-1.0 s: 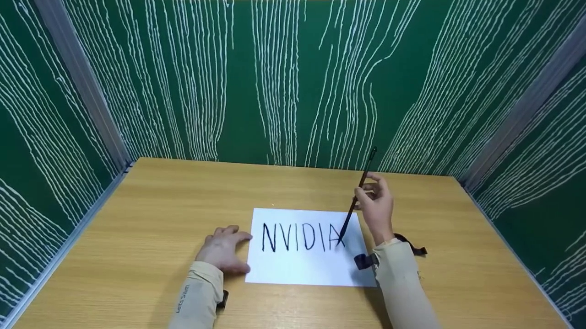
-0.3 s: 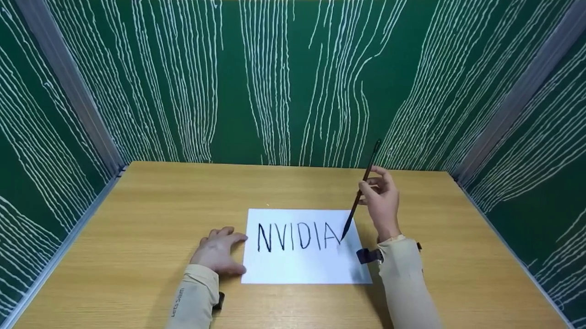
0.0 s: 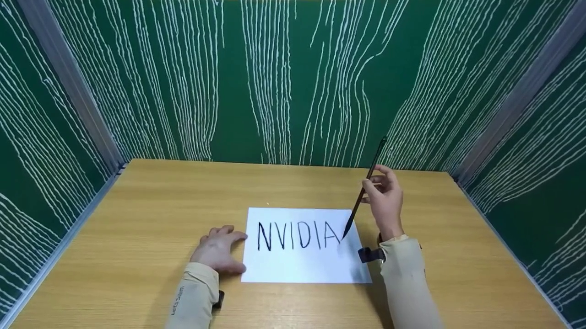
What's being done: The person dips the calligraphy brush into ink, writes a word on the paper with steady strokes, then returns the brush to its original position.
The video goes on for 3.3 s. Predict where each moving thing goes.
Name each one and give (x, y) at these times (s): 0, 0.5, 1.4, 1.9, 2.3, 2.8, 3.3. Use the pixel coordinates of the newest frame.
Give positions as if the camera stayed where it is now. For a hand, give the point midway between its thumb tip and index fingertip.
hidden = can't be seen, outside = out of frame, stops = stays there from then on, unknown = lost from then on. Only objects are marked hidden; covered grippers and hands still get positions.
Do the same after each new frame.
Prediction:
dark calligraphy brush: (363, 190) (367, 189) (399, 192) (405, 205) (410, 210) (408, 218) (404, 219)
right hand: (381, 172) (385, 171) (411, 175) (415, 182) (417, 186) (413, 195) (409, 198)

